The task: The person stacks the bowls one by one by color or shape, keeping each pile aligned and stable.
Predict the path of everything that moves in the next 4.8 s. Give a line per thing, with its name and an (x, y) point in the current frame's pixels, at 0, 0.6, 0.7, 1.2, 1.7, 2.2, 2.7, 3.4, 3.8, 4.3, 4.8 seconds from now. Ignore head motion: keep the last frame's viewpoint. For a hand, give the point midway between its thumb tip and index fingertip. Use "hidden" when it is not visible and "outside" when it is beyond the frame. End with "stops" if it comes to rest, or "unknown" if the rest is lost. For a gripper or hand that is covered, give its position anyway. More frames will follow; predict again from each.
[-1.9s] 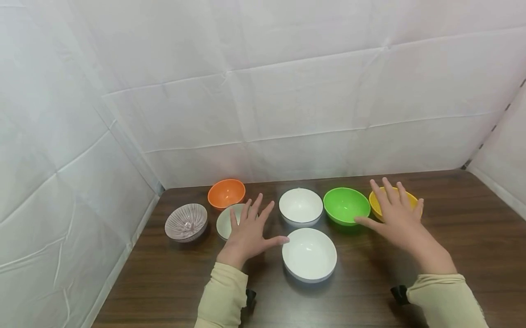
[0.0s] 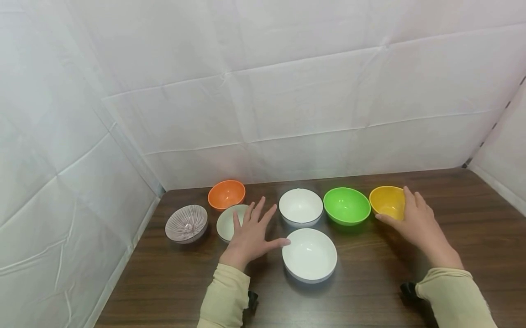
yellow bowl: (394, 205) (395, 206) (396, 206) (397, 203) (396, 198) (390, 195) (380, 195) (366, 198) (360, 201) (348, 207) (334, 215)
right hand: (389, 198) (392, 199) (393, 199) (395, 196) (394, 191) (390, 187) (382, 187) (368, 189) (360, 191) (346, 198) (333, 208)

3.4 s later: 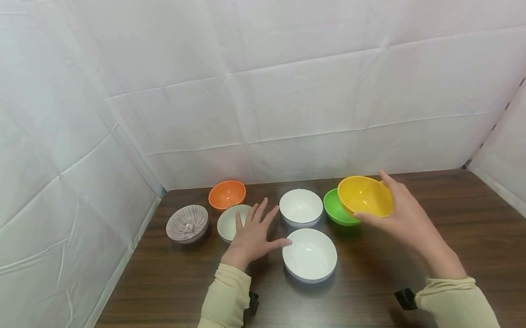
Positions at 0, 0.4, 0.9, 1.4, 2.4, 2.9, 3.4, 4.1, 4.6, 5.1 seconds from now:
yellow bowl: (366, 199) (360, 201) (348, 207) (333, 215) (319, 227) (314, 232) (311, 240) (310, 247) stops
right hand: (368, 190) (360, 192) (346, 198) (333, 208) (318, 219) (313, 226) (311, 233) (309, 240) stops

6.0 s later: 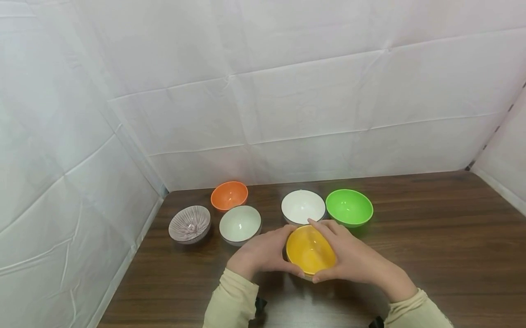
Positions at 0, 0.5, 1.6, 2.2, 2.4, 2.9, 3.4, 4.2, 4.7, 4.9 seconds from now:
right hand: (311, 245) (317, 236) (335, 211) (344, 205) (345, 205) (349, 205) (353, 207) stops

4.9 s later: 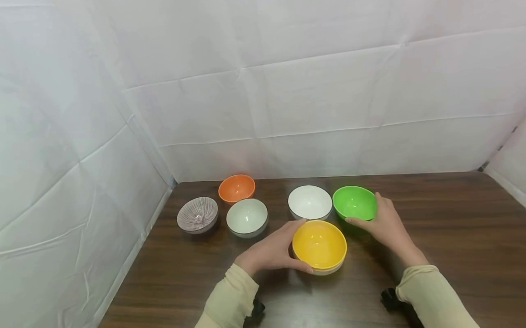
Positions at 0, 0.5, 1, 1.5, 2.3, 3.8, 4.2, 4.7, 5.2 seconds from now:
bright green bowl: (356, 205) (362, 205) (361, 205) (350, 208) (336, 215) (324, 230) (324, 231) (323, 236) (320, 239)
left hand: (313, 240) (309, 240) (308, 240) (306, 239) (307, 239) (310, 227) (311, 230) (311, 235) (308, 239)
right hand: (361, 203) (368, 203) (368, 203) (356, 206) (342, 213) (330, 226) (330, 228) (329, 233) (326, 236)

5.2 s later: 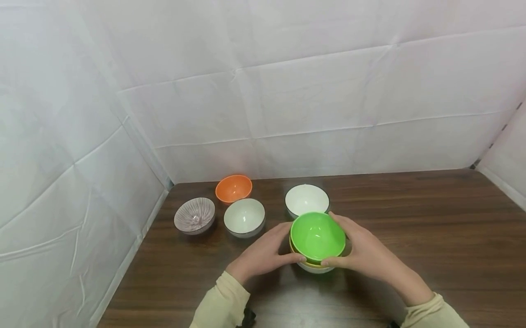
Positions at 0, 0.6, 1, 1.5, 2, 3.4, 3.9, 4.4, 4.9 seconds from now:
right hand: (324, 233) (324, 236) (324, 236) (323, 236) (323, 235) (329, 218) (330, 200) stops

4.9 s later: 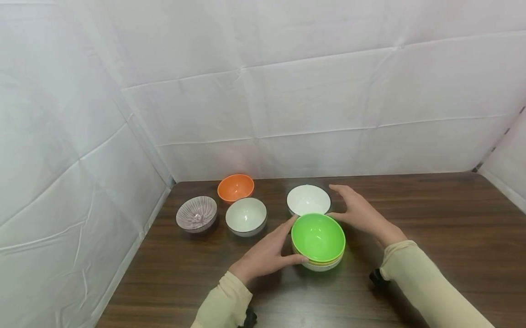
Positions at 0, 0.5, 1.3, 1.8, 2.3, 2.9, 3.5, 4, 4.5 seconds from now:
white bowl with dark rim: (308, 201) (308, 201) (308, 201) (308, 199) (308, 199) (309, 198) (317, 201) (320, 200) (331, 194)
right hand: (328, 199) (324, 199) (323, 200) (322, 198) (318, 197) (316, 198) (324, 199) (328, 198) (337, 193)

